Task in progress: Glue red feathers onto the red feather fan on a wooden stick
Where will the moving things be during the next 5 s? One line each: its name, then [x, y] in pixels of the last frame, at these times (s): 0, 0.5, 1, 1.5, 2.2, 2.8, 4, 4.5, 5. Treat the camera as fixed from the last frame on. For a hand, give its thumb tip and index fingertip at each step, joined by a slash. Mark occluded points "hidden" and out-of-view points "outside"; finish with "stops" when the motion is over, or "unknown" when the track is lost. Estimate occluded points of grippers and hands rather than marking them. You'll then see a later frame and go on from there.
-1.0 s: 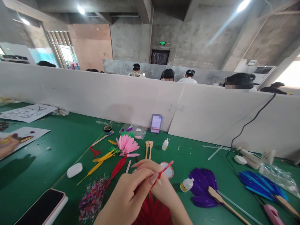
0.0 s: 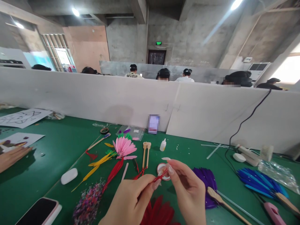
small bunch of red feathers: [159, 178] [162, 180] [162, 180] [165, 183] [163, 184] [165, 185] [170, 186] [168, 181] [170, 182]
left hand: [155, 182]/[158, 194] [158, 185]/[158, 199] [158, 184]/[160, 195] [161, 188]/[163, 200] [160, 187]/[160, 200] unknown
right hand: [168, 167]/[167, 161] [170, 167]/[169, 159] [168, 172]/[167, 163] [175, 171]/[171, 167] [172, 175]/[169, 171] [176, 174]/[172, 164] [183, 173]/[175, 178] [179, 171]/[176, 182] [181, 168]/[176, 175]

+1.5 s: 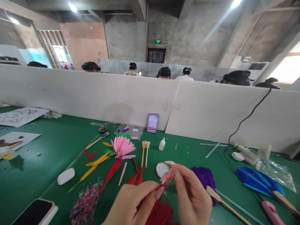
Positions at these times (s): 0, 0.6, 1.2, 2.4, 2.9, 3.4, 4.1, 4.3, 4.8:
small bunch of red feathers: [164, 184] [162, 186] [163, 186] [169, 188] [167, 183] [169, 183] [165, 179] [166, 182] [166, 178]
right hand: [174, 172]/[170, 168] [171, 176]/[168, 173] [175, 175]/[171, 164] [183, 175]/[174, 180] [178, 172]/[176, 183] [181, 169]/[176, 176] [175, 175]/[174, 175] [173, 172]/[172, 175] [176, 165]/[171, 171]

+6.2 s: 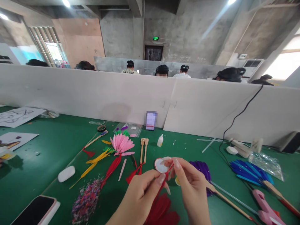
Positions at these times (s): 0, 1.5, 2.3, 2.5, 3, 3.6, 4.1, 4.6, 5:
small bunch of red feathers: [166, 174] [161, 173] [161, 171] [162, 172] [161, 174] [165, 176] [166, 179] [163, 174] [165, 174]
left hand: [164, 175]/[168, 190] [157, 177]/[163, 182] [153, 178]/[161, 175] [152, 179]/[163, 172] [157, 180]/[167, 175] [158, 183]/[170, 167] [158, 187]/[168, 188] [155, 179]/[167, 167] [155, 181]/[166, 176]
right hand: [173, 162]/[166, 165] [169, 162]/[165, 168] [166, 162]/[162, 166] [168, 162]/[162, 167] [171, 162]/[165, 173] [172, 163]/[164, 171] [174, 164]/[168, 176] [171, 163]/[165, 167] [174, 162]/[165, 169]

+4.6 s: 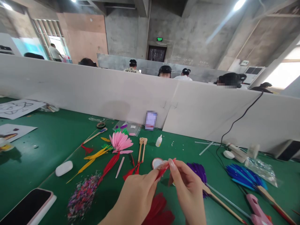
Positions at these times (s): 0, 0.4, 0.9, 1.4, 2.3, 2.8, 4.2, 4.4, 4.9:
small bunch of red feathers: [162, 173] [163, 173] [162, 174] [161, 174] [160, 182] [158, 179] [164, 186] [164, 186] [161, 182]
left hand: [154, 178]/[165, 166] [153, 179]/[164, 175] [158, 179]/[166, 181] [154, 179]/[164, 173] [166, 185]/[165, 204] [167, 182]/[166, 201] [173, 190]/[168, 211] [173, 192]/[169, 212] [168, 187]/[166, 205]
right hand: [170, 162]/[164, 166] [173, 162]/[164, 167] [170, 163]/[163, 166] [169, 165]/[165, 164] [174, 169]/[169, 178] [173, 168]/[167, 173] [172, 169]/[162, 177] [173, 169]/[164, 176] [166, 172]/[161, 174]

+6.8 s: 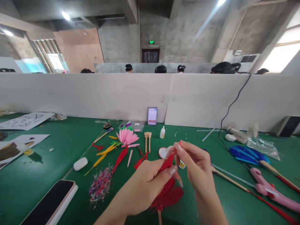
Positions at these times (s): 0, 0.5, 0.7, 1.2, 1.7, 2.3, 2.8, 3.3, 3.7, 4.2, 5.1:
small bunch of red feathers: [168, 161] [160, 180] [159, 181] [168, 180] [164, 176] [167, 177] [164, 177] [165, 174] [164, 171] [160, 175] [151, 162]
left hand: [175, 167]/[178, 184] [161, 183]/[157, 206] [155, 184]/[146, 206] [166, 184]/[155, 206] [156, 172]/[157, 195] [161, 180]/[158, 202] [158, 178]/[150, 196] [163, 178]/[156, 192] [159, 173]/[156, 188] [152, 174]/[151, 189] [145, 165]/[149, 179]
right hand: [176, 148]/[170, 152] [172, 173]/[163, 175] [170, 175]/[164, 184] [181, 174]/[181, 192] [183, 181]/[182, 205] [177, 182]/[174, 194] [171, 175]/[172, 187] [177, 165]/[178, 185] [178, 166]/[182, 189] [188, 185]/[198, 210] [181, 166]/[184, 194]

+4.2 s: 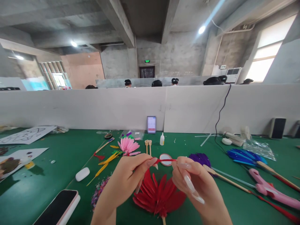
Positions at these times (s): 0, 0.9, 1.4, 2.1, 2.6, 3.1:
small bunch of red feathers: [160, 161] [152, 152] [92, 170] [94, 177] [117, 172] [146, 170]
left hand: [153, 160]/[153, 175] [148, 152]/[151, 167] [64, 178]/[84, 187] [67, 187]/[72, 208] [110, 179]/[116, 185] [153, 180]/[157, 176]
right hand: [181, 164]/[189, 182] [176, 153]/[179, 174] [141, 166]/[142, 186] [99, 188]/[102, 191] [111, 203]/[104, 194] [160, 174]/[157, 172]

